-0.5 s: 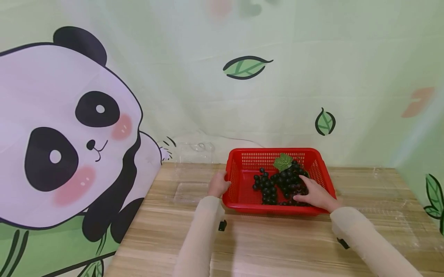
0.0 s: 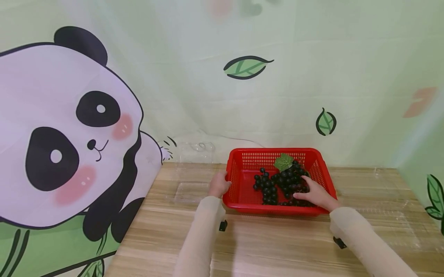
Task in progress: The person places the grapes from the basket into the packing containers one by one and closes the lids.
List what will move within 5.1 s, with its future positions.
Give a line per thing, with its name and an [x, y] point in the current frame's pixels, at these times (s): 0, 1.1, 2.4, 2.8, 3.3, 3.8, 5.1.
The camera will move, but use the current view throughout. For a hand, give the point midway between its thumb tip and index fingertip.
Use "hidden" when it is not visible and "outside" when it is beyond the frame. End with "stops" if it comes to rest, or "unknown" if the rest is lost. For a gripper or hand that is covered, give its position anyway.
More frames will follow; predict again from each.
right hand: [289, 181] [288, 183] [284, 188] stops

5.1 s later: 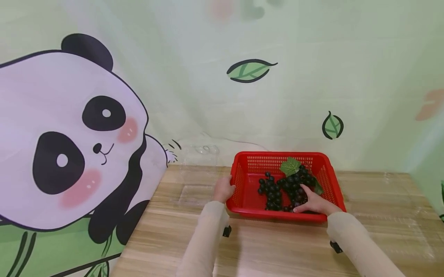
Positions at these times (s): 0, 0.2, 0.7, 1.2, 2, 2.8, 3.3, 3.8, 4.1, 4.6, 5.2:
purple grape bunch: [299, 199] [299, 200] [299, 199] [300, 198] [301, 196] [303, 193] [306, 190] [310, 188] [315, 187] [328, 182] [350, 182]
right hand: [288, 192] [289, 192] [288, 193] [288, 191] [290, 186] [294, 180] [296, 176] [301, 173] [305, 170] [320, 162] [341, 161]

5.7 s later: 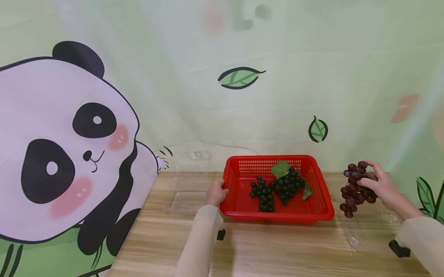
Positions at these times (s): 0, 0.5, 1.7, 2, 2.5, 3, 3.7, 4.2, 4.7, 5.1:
purple grape bunch: [356, 188] [366, 202] [365, 218] [362, 219] [355, 218] [356, 220] [354, 219] [354, 220] [345, 209] [345, 209]
right hand: [345, 166] [354, 177] [356, 197] [354, 197] [349, 198] [346, 200] [347, 200] [350, 202] [353, 199] [348, 190]

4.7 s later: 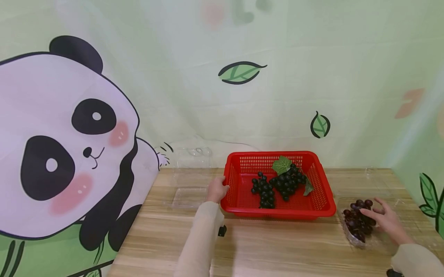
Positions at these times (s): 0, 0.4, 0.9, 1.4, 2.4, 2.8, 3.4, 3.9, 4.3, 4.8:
right hand: [355, 196] [350, 186] [333, 178] [316, 171] [298, 163] [294, 162] [292, 162] [291, 165] [290, 166] [287, 167]

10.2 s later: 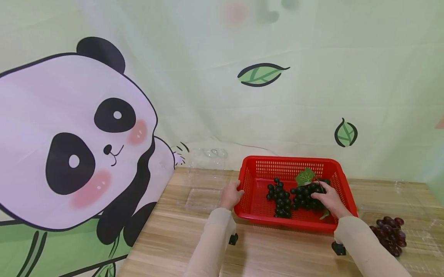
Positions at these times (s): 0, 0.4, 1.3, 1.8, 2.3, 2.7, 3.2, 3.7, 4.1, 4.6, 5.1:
black grape bunch with green leaves: [308, 195] [308, 194] [307, 195] [307, 195] [307, 194] [309, 193] [310, 190] [310, 186] [311, 182] [322, 181] [338, 182]
right hand: [303, 184] [301, 185] [302, 185] [302, 185] [303, 184] [304, 183] [305, 179] [307, 175] [308, 172] [321, 170] [339, 170]

